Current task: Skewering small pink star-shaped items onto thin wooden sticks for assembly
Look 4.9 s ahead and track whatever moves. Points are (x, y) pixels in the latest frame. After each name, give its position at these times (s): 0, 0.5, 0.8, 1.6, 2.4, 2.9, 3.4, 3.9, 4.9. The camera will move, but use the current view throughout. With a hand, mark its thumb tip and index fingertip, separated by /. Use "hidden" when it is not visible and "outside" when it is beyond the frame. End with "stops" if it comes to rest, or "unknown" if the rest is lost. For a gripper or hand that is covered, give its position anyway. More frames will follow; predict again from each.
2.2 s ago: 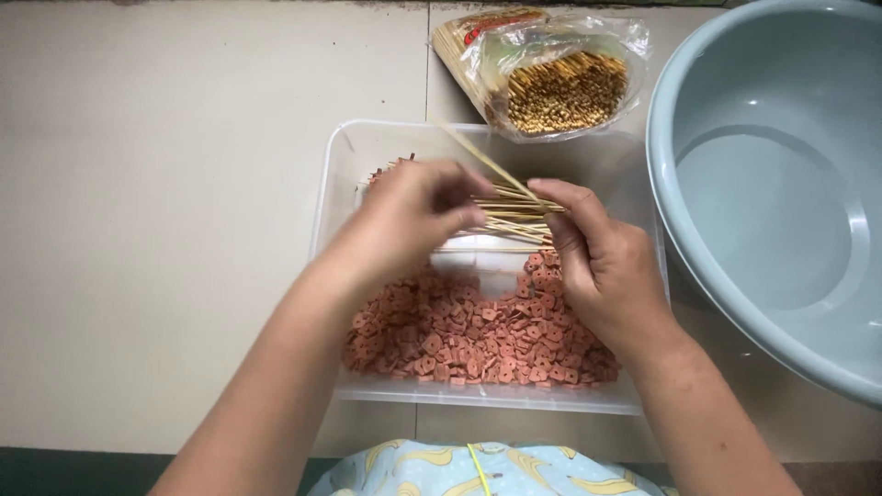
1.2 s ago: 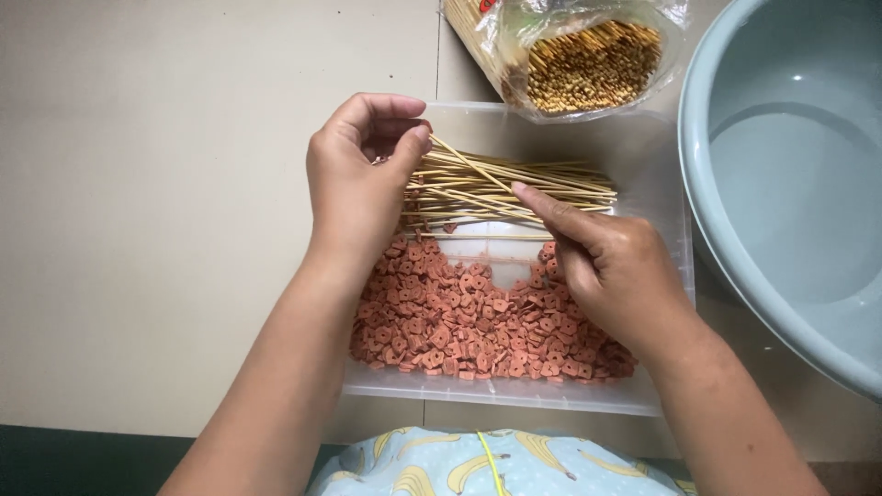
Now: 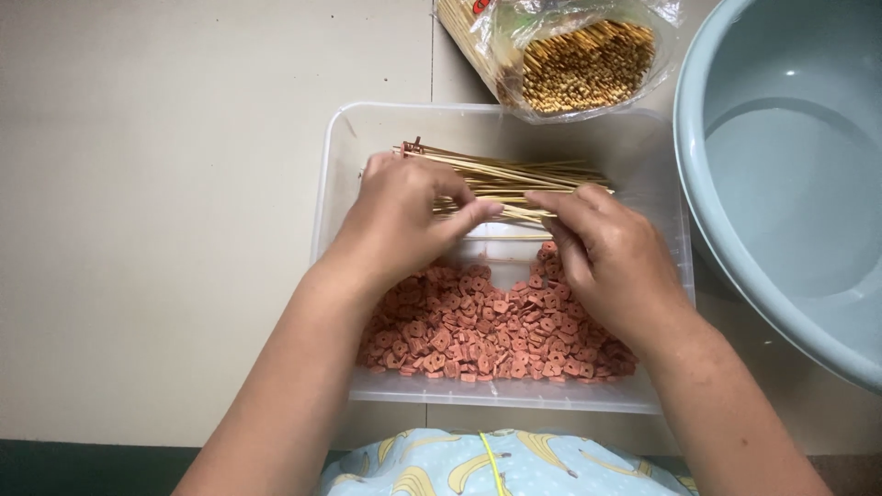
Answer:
left hand: (488, 204)/(471, 214) (479, 206)/(474, 190) (467, 214)/(466, 180) (554, 60)/(556, 61) (543, 33)/(561, 34) (749, 172)/(780, 159) (399, 151)/(428, 124) (533, 360)/(506, 288) (491, 324)/(506, 323)
right hand: (558, 228)/(542, 192) (576, 226)/(547, 194) (561, 240)/(545, 188) (561, 249)/(532, 203) (562, 241)/(538, 208) (586, 218)/(600, 156) (552, 230)/(544, 209) stops

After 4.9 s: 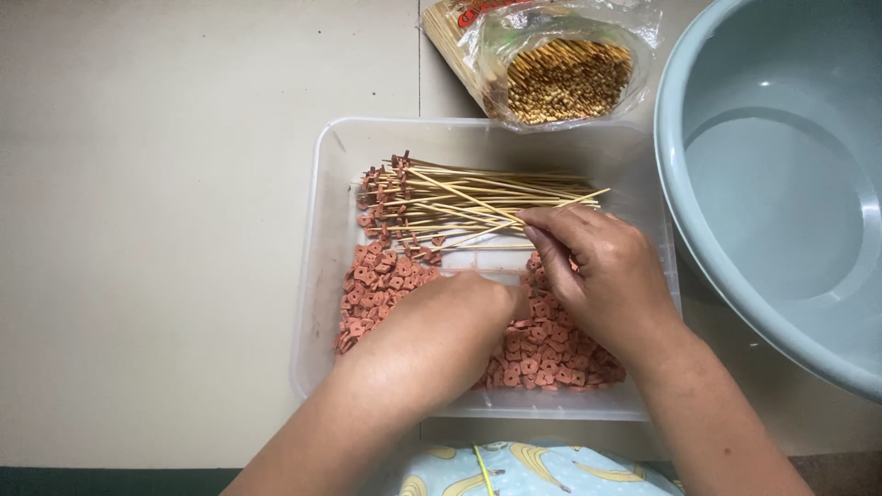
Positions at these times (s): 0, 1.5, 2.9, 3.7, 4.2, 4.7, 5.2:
left hand: (479, 333)/(493, 331) (423, 156)/(431, 137) (429, 161)/(427, 147) (452, 207)/(468, 206) (403, 232)/(446, 187) (431, 157)/(476, 143) (559, 110)/(530, 125)
right hand: (535, 234)/(523, 217) (534, 243)/(510, 206) (539, 246)/(513, 212) (548, 241)/(538, 225) (551, 243)/(539, 197) (552, 258)/(526, 218) (549, 264)/(520, 232)

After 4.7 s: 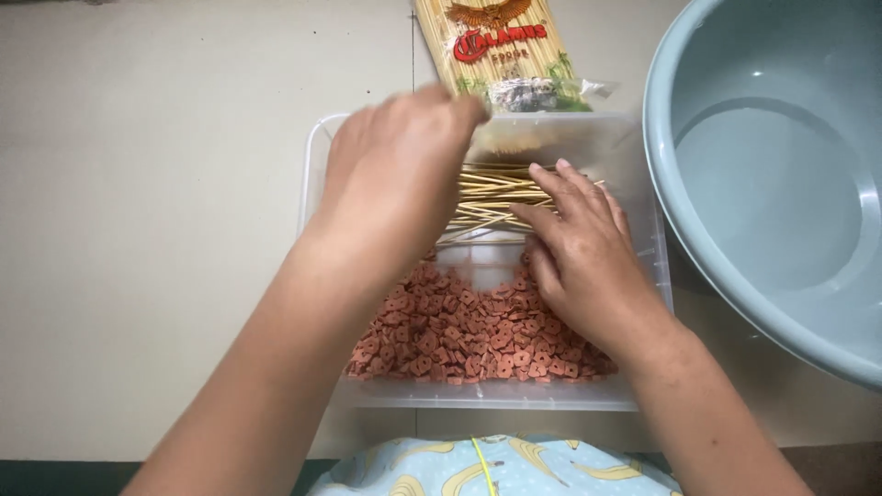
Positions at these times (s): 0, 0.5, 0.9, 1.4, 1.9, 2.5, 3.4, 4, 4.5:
plastic bag of wooden skewers: (503, 58) (503, 58) (512, 63) (511, 59) (541, 58) (557, 71) (536, 72) stops
left hand: (418, 150)/(462, 136) (546, 103)/(519, 119) (483, 82)/(437, 57) (516, 98)/(485, 104) (503, 16)/(520, 22) (490, 53)/(509, 66) outside (537, 53)/(548, 89) (556, 13)/(554, 51)
right hand: (542, 250)/(516, 211) (539, 256)/(510, 225) (533, 257)/(506, 225) (535, 255)/(505, 223) (535, 260)/(508, 228) (551, 232)/(558, 207) (546, 231)/(554, 195) (550, 232)/(549, 199) (547, 231)/(545, 193)

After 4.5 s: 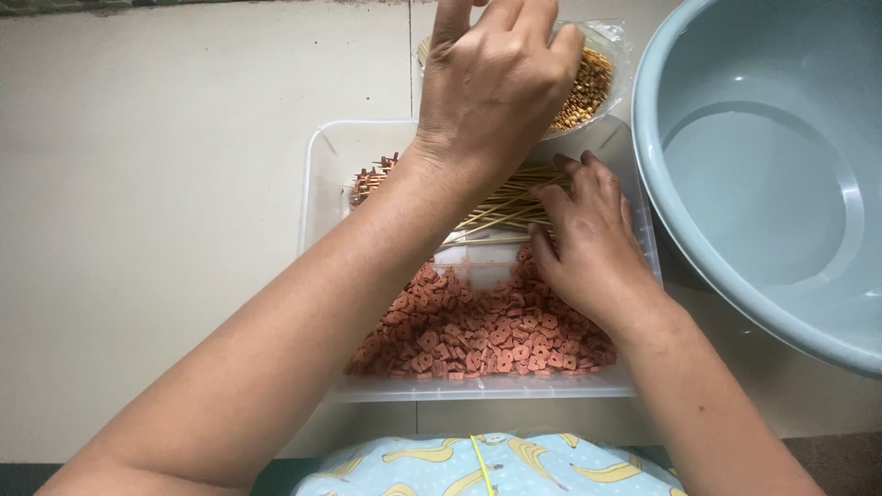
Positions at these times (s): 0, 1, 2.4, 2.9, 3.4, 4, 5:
thin wooden skewer: hidden (468, 187) (468, 220) (472, 220) (485, 180) (482, 179) (483, 197)
left hand: (538, 26)/(538, 60) (417, 153)/(419, 151) (526, 346)/(496, 352) (509, 361)/(509, 378) (422, 151)/(426, 143) (393, 128)/(396, 122) (419, 163)/(417, 165)
right hand: (537, 231)/(534, 195) (541, 227)/(518, 206) (518, 241)/(504, 225) (520, 242)/(508, 225) (551, 234)/(510, 182) (561, 243)/(510, 181) (550, 243)/(508, 198)

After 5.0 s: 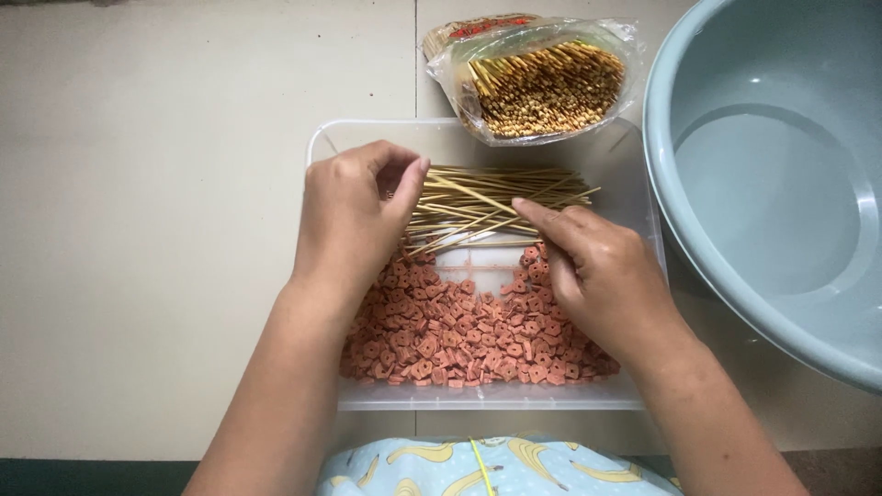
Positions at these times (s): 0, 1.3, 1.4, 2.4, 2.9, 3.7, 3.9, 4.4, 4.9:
thin wooden skewer: hidden hidden hidden hidden (614, 245) (482, 204) (486, 192) (487, 202) (485, 208)
left hand: (423, 165)/(422, 167) (443, 168)/(430, 178) (491, 156)/(452, 166) (519, 50)/(531, 63) (654, 345)/(689, 374) (408, 225)/(357, 190) (470, 289)/(470, 283) (504, 365)/(482, 316) (495, 351)/(482, 321)
right hand: (557, 249)/(515, 202) (533, 261)/(505, 233) (531, 264)/(501, 238) (542, 274)/(502, 238) (543, 217)/(581, 136) (565, 253)/(518, 208) (571, 242)/(531, 211) (568, 243)/(532, 224) (567, 240)/(532, 229)

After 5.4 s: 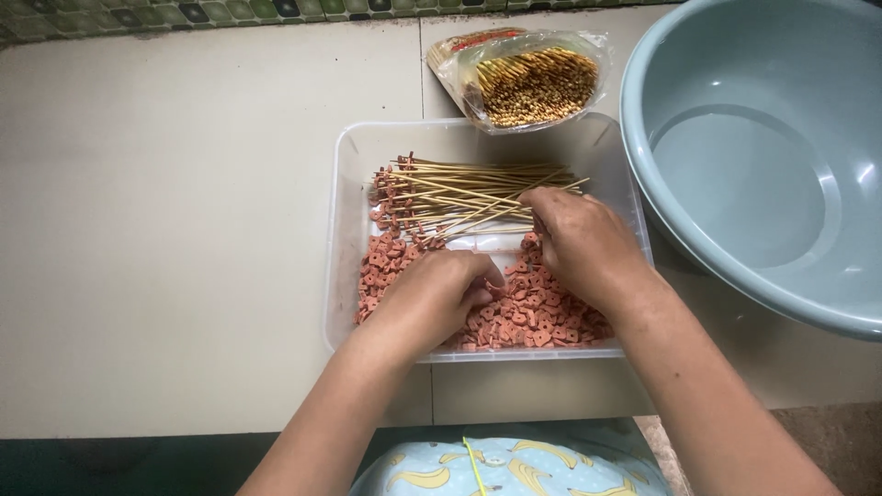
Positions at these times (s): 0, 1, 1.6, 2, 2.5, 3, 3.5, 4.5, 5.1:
thin wooden skewer: (489, 197) (491, 199) (494, 186) (494, 179) (480, 180) (477, 188) (483, 188) (488, 215) hidden
small pink star-shaped piece: (493, 288) hidden hidden hidden (408, 146) (407, 151) hidden hidden hidden
left hand: (490, 299)/(497, 291) (499, 284)/(505, 284) (492, 291)/(500, 291) (441, 195)/(446, 186) (408, 150)/(408, 139) (401, 152)/(392, 132) (414, 161)/(417, 150) (445, 215)/(444, 207) (425, 159)/(420, 171)
right hand: (550, 218)/(527, 212) (549, 218)/(530, 221) (546, 209)/(509, 177) (544, 208)/(514, 190) (534, 219)/(497, 182) (531, 222)/(492, 187) (533, 220)/(496, 190) (526, 230)/(530, 240) (539, 191)/(523, 190)

